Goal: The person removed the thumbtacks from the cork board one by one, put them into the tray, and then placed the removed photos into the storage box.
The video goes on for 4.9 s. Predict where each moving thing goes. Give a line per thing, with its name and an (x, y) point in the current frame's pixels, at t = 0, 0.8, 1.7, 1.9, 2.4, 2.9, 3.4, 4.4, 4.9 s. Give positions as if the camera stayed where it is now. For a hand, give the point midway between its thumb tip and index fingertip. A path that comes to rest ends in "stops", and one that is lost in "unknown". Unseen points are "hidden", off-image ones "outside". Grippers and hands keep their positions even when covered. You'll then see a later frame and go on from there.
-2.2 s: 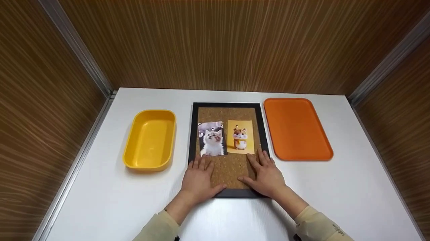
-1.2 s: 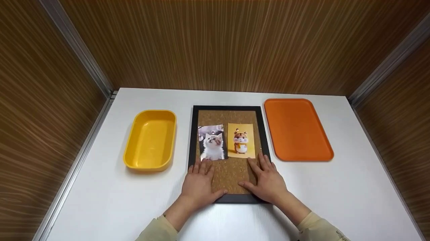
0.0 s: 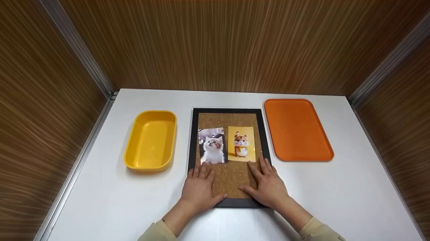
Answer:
left hand: (223, 179) (237, 157) (244, 157) stops

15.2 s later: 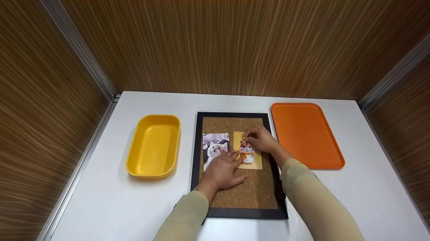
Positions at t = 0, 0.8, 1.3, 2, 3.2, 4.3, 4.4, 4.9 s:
small metal thumbtack: (244, 139) (244, 138) (245, 137) (249, 131) (271, 120) (293, 122) (293, 123) (296, 126)
right hand: (248, 137) (249, 137) (249, 136) (253, 129) (276, 119) (297, 120) (298, 121) (300, 123)

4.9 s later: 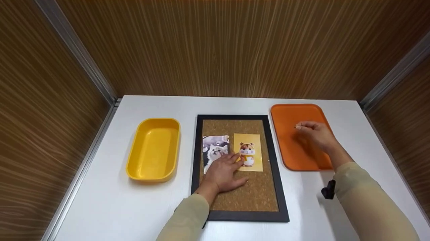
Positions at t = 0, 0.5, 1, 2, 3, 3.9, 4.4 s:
small metal thumbtack: (296, 127) (298, 132) (294, 138) (290, 142) stops
right hand: (300, 125) (302, 129) (297, 135) (293, 138) (294, 138) (297, 131) (291, 124)

